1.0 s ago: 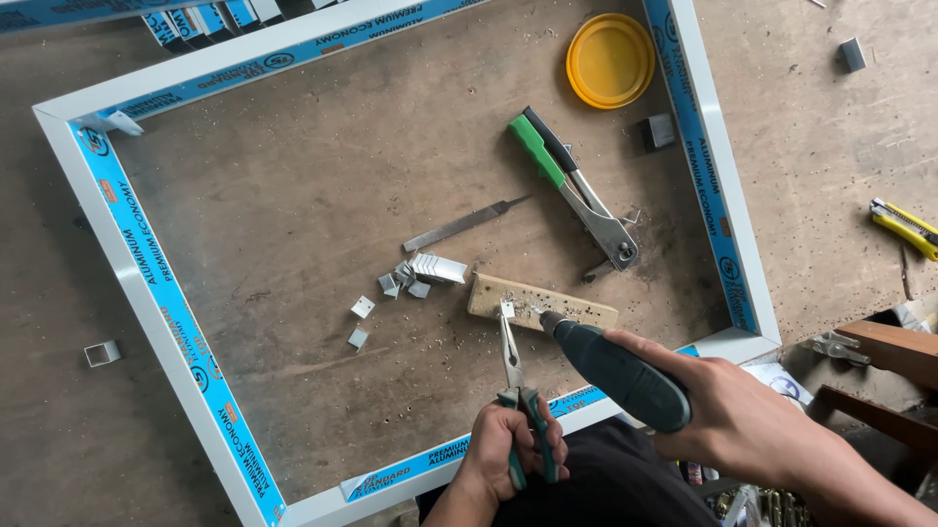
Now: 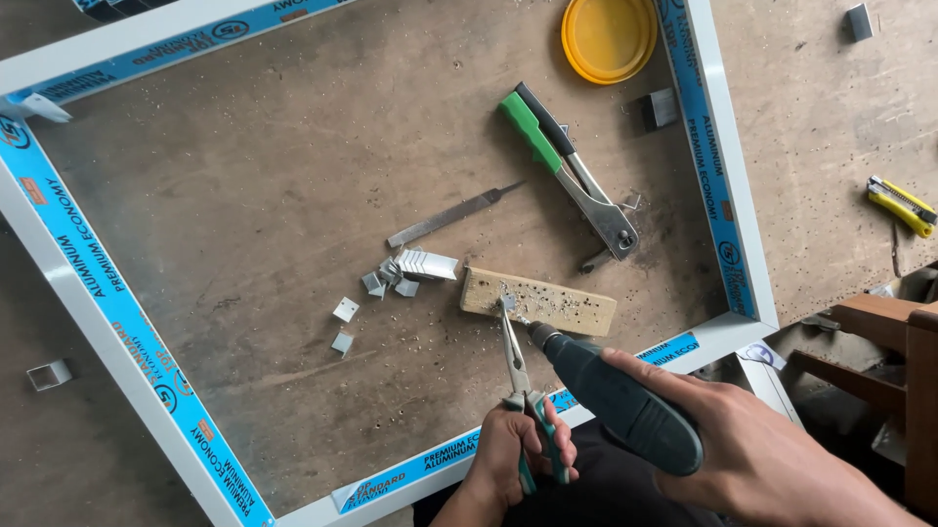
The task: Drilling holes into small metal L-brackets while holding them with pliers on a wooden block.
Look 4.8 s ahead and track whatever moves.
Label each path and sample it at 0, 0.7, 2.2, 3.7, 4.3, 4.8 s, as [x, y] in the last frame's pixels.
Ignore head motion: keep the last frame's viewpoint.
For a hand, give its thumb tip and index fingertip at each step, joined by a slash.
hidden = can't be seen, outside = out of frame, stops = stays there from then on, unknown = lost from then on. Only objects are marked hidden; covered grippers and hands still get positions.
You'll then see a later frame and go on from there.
dark teal electric drill: [619, 398] [612, 404] [595, 409] [584, 410] [582, 398] [573, 397]
right hand: [660, 477]/[598, 351] [645, 479]/[591, 354] [597, 479]/[573, 354] [609, 483]/[562, 354] [620, 478]/[560, 345] [585, 479]/[551, 344]

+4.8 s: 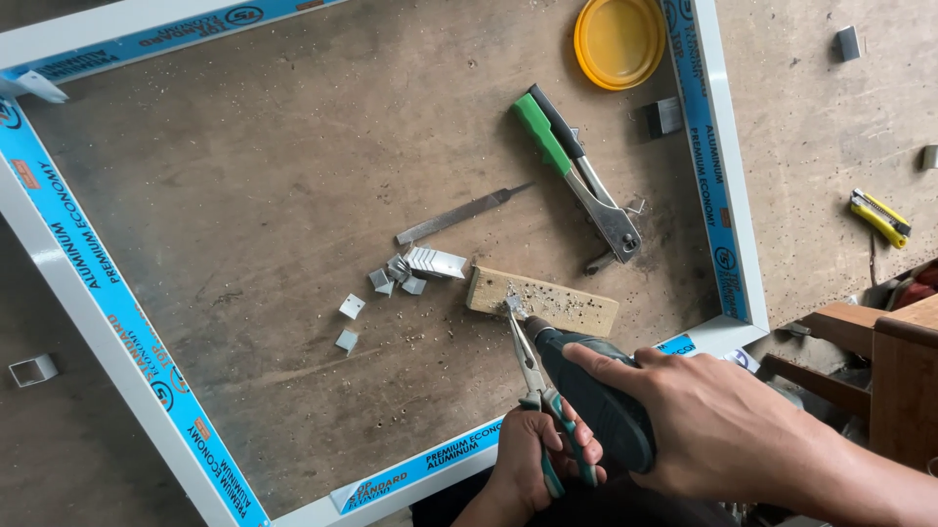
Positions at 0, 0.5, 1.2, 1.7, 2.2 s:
dark teal electric drill: [592, 395] [629, 415] [596, 292] [535, 309] [525, 311]
teal-handled needle-nose pliers: [538, 398] [534, 391] [448, 450] [347, 487] [298, 476]
small metal L-bracket: [514, 303] [514, 300] [385, 333] stops
left hand: [559, 444]/[573, 418] [553, 438]/[564, 412] [471, 510]/[500, 425] outside/[397, 460] outside/[356, 469]
right hand: [606, 475]/[569, 343] [644, 508]/[594, 356] [619, 365]/[596, 255] [546, 373]/[532, 289] [540, 379]/[519, 306]

